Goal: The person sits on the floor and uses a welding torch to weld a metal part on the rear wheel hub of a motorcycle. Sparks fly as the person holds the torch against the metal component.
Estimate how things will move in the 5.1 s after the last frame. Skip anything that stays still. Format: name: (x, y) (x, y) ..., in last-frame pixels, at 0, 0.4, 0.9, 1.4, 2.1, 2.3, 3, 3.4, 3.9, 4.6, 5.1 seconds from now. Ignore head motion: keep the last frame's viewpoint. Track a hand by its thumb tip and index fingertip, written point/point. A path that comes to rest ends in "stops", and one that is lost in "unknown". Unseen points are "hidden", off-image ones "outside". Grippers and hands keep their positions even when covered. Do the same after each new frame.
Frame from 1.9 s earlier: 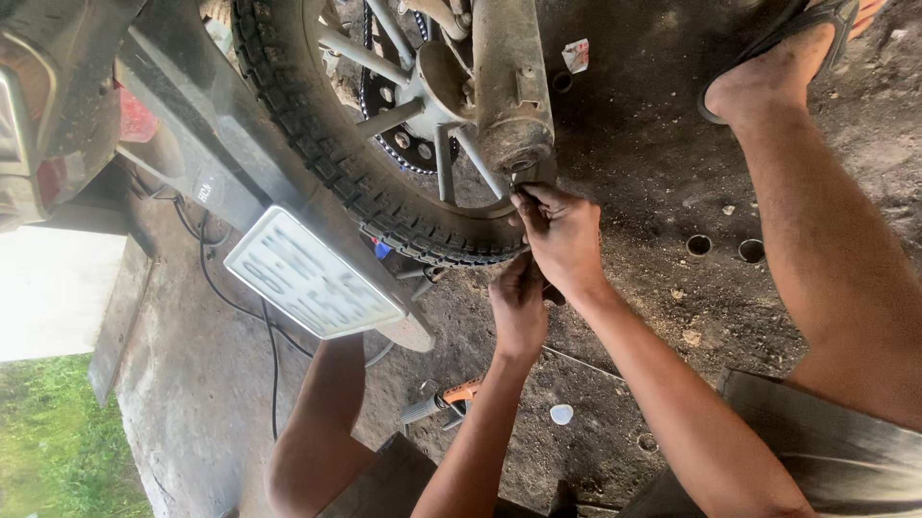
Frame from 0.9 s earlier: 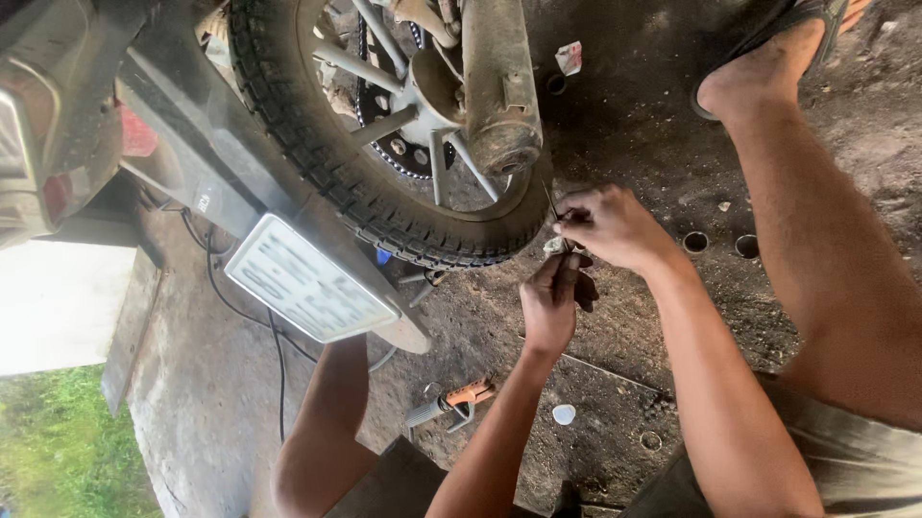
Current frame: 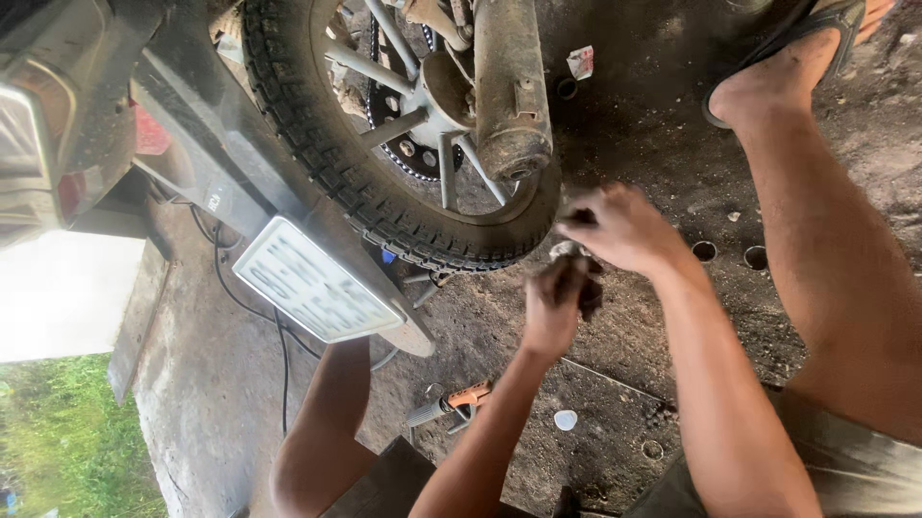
orange electrode holder: (452, 403) (452, 403) (452, 403) (452, 403) (449, 406) (450, 389) (509, 389) stops
ground clamp with cable: (424, 286) (424, 286) (424, 286) hidden hidden hidden hidden hidden (454, 327) (547, 290) (578, 276)
short thin metal rod: (568, 230) (550, 204) (544, 197) (581, 283) hidden hidden hidden hidden hidden hidden hidden
left hand: (581, 256)/(602, 273) (578, 257)/(594, 267) (571, 255)/(592, 270) (564, 314)/(580, 315) (430, 405)/(431, 396) (432, 392)/(433, 388) (480, 310)/(468, 297) (444, 314)/(433, 307) (463, 346)/(455, 326) (548, 360)/(534, 335) (513, 359)/(513, 360)
right hand: (563, 232)/(567, 227) (561, 230)/(561, 223) (552, 227)/(554, 214) (564, 254)/(573, 260) (566, 277)/(578, 284) (567, 258)/(575, 254) (541, 273)/(548, 262) (516, 309)/(525, 293) (500, 349)/(505, 349) (528, 300)/(539, 297) (540, 300)/(557, 315)

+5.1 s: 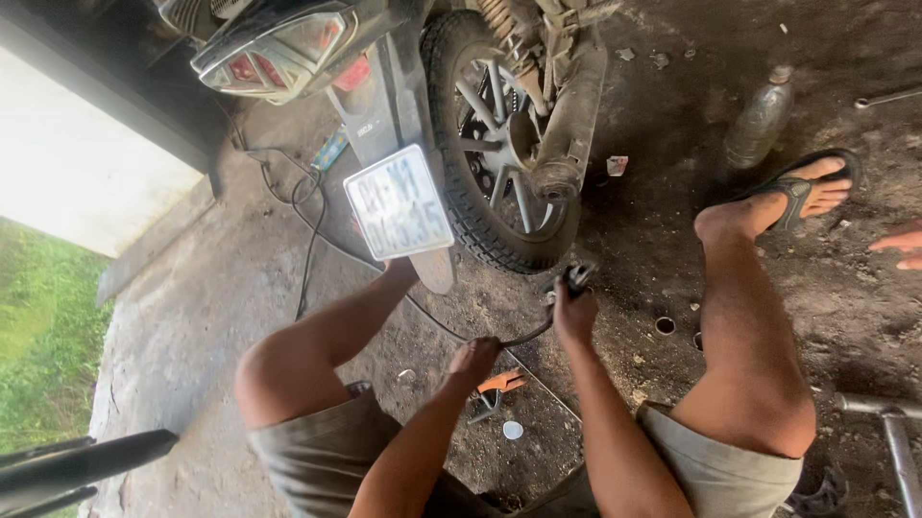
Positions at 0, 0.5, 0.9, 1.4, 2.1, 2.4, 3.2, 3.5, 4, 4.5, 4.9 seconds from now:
orange electrode holder: (493, 386) (493, 386) (493, 386) (493, 386) (493, 386) (493, 386) (493, 386) (493, 386) (493, 386) (483, 364) (605, 319)
ground clamp with cable: (573, 282) (637, 167) (622, 153) (611, 153) (606, 156) (606, 155) (620, 168) stops
left hand: (495, 353)/(495, 353) (596, 301)/(599, 300) (589, 278)/(591, 277) (589, 271)/(592, 270) (578, 265)/(573, 276) (585, 256)/(577, 243) (542, 280)/(549, 273) (473, 344)/(483, 341) (423, 342)/(420, 341) (445, 364)/(446, 360) (429, 363)/(438, 352)
right hand: (544, 277)/(551, 299) (615, 174)/(601, 191) (601, 164)/(625, 147) (599, 163)/(620, 131) (599, 169)/(610, 138) (597, 172)/(608, 141) (649, 257)/(644, 261) (591, 336)/(592, 344) (462, 372)/(481, 418) (508, 341)/(531, 354) (595, 318)/(606, 311)

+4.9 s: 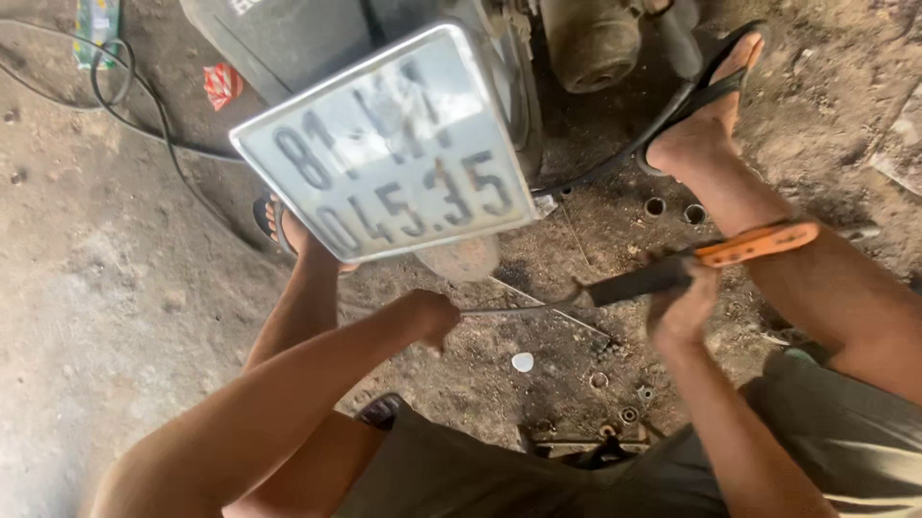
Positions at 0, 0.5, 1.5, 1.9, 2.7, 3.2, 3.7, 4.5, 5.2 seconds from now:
orange electrode holder: (699, 262) (742, 289) (619, 297) (594, 314) (602, 310) (585, 315) (585, 317) stops
long welding rod: (550, 307) (550, 307) (552, 314) (545, 297) (533, 261) (523, 261) (522, 267) stops
left hand: (436, 354)/(436, 332) (546, 369)/(563, 369) (541, 308)/(547, 302) (520, 298)/(521, 299) (473, 270)/(472, 268) (466, 253)/(460, 263) (467, 258)/(462, 266) (469, 264)/(466, 270) (471, 268)/(468, 272)
right hand: (679, 261)/(677, 244) (738, 288)/(732, 274) (601, 317)/(614, 305) (586, 332)/(607, 321) (580, 332)/(578, 323) (569, 338)/(576, 335) (572, 333)/(575, 335) (572, 338)/(578, 339) (573, 345)/(577, 343)

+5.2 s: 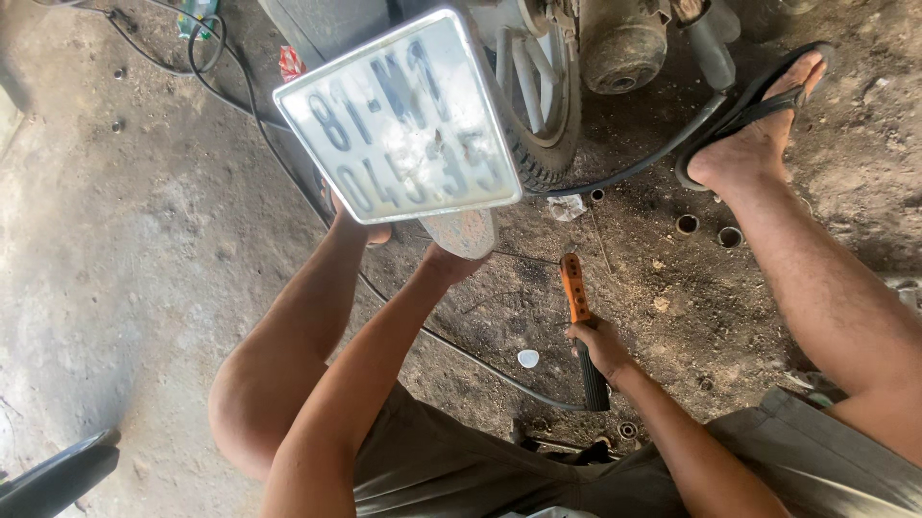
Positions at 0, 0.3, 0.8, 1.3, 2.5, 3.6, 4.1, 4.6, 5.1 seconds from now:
orange electrode holder: (581, 317) (581, 320) (615, 356) (701, 390) (869, 368) (809, 346) (810, 378) (723, 359) (690, 387)
long welding rod: (524, 258) (534, 259) (589, 278) hidden outside (875, 110) (897, 137) (722, 172) (675, 218)
short thin metal rod: (601, 242) (601, 242) (601, 242) hidden hidden hidden (591, 203) (584, 175) (585, 157)
crumpled white wrapper: (566, 207) (566, 207) (561, 208) (635, 213) stops
left hand: (482, 250)/(479, 253) (486, 251)/(484, 253) (550, 249)/(548, 253) (501, 297)/(507, 295) (623, 279)/(609, 267) (590, 285)/(575, 287) (624, 235)/(626, 237) (603, 216)/(605, 215) (600, 187)/(603, 182)
right hand: (566, 336)/(572, 336) (565, 337)/(570, 342) (584, 371)/(593, 378) (668, 378)/(671, 392) (796, 355)/(825, 349) (756, 343)/(812, 315) (742, 379)/(765, 364) (678, 374)/(696, 375) (653, 404)/(665, 402)

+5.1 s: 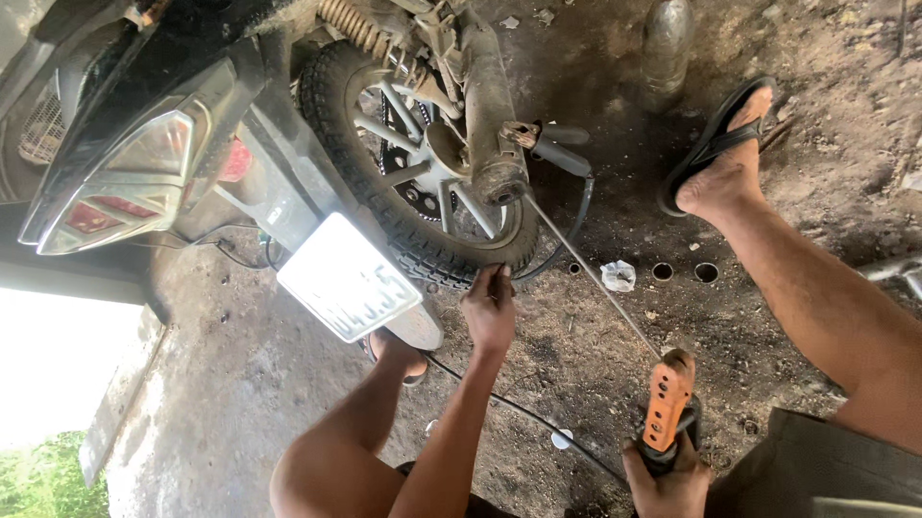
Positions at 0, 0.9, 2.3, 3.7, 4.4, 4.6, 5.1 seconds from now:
orange electrode holder: (663, 423) (657, 414) (644, 415) (646, 411) stops
long welding rod: (594, 276) (581, 278) (568, 281) (575, 279) stops
short thin metal rod: (507, 252) (500, 234) hidden hidden hidden hidden hidden
left hand: (504, 273)/(509, 268) (490, 263)/(487, 260) (585, 368)/(606, 370) (625, 372)/(643, 379) (621, 373)/(639, 389) stops
right hand: (632, 447)/(647, 443) (633, 441)/(645, 441) (627, 438)/(643, 438) (627, 446)/(649, 424) (626, 439)/(644, 414) (626, 437)/(648, 413) (628, 435)/(640, 418)

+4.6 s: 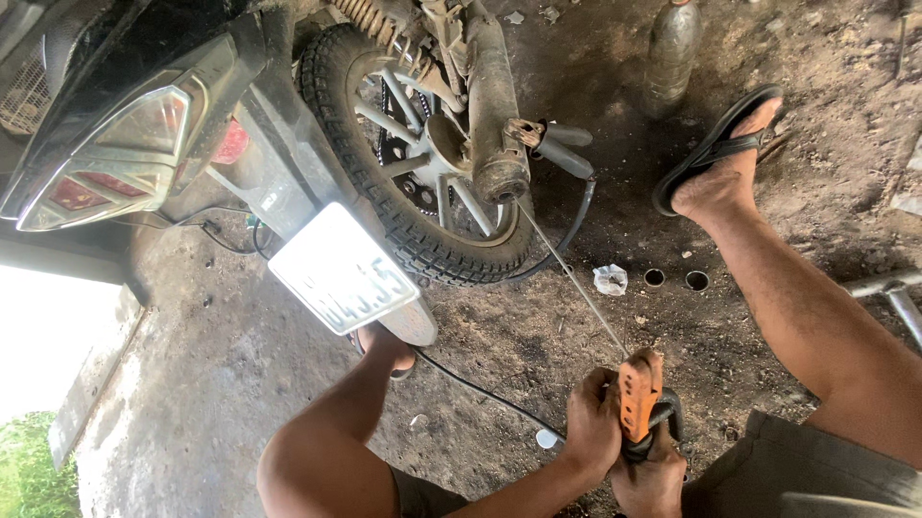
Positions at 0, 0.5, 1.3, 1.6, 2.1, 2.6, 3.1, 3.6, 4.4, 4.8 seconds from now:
orange electrode holder: (637, 413) (638, 409) (636, 408) (637, 408) (637, 407) (638, 408) (633, 412) (613, 422) (648, 413) (645, 412)
ground clamp with cable: (549, 141) (549, 141) (549, 141) (578, 157) (547, 139) stops
long welding rod: (572, 279) (572, 275) (574, 277) (578, 282) (578, 284) (579, 282) (591, 296) (552, 315) (582, 277) (579, 279)
short thin metal rod: hidden hidden hidden (623, 172) (612, 186) (616, 185) (632, 174) (650, 163) hidden hidden
left hand: (617, 378)/(626, 394) (620, 375)/(632, 392) (557, 269)/(552, 260) (579, 152)/(584, 150) (567, 148)/(581, 158) (574, 157)/(588, 157) (594, 183)/(592, 139) (617, 134)/(626, 120) (597, 411)/(604, 418) (603, 411)/(599, 418)

